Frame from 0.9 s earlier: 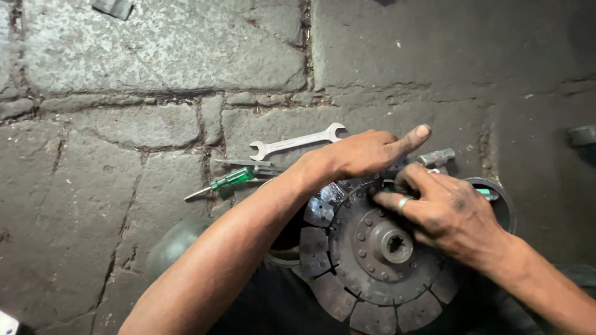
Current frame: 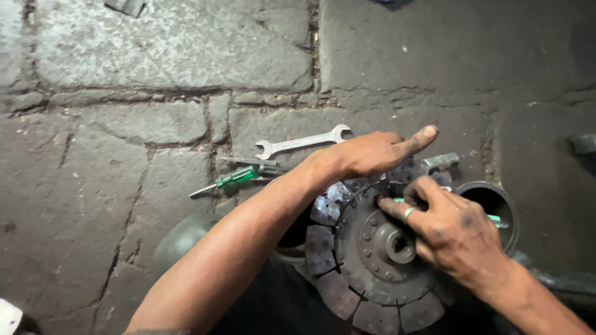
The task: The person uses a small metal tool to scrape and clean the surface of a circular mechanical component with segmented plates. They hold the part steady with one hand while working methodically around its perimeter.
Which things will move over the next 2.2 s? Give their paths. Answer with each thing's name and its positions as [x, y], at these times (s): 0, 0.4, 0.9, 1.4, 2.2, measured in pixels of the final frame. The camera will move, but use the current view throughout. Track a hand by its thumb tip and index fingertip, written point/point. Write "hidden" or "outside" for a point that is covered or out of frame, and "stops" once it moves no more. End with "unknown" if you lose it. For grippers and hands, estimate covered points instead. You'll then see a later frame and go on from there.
segmented metal clutch disc: [387, 246] [384, 241] [391, 240] [393, 241] [393, 227]
small green-handled scraping tool: [492, 221] [484, 227] [484, 251] [478, 255] [415, 312]
left hand: [432, 130]/[397, 151] [422, 128]/[404, 168] [430, 129]/[403, 153] [434, 128]/[411, 166] [424, 146]/[399, 152]
right hand: [410, 225]/[378, 196] [406, 221]/[377, 193] [407, 217]/[383, 194] [401, 223]/[380, 193] [405, 325]/[371, 283]

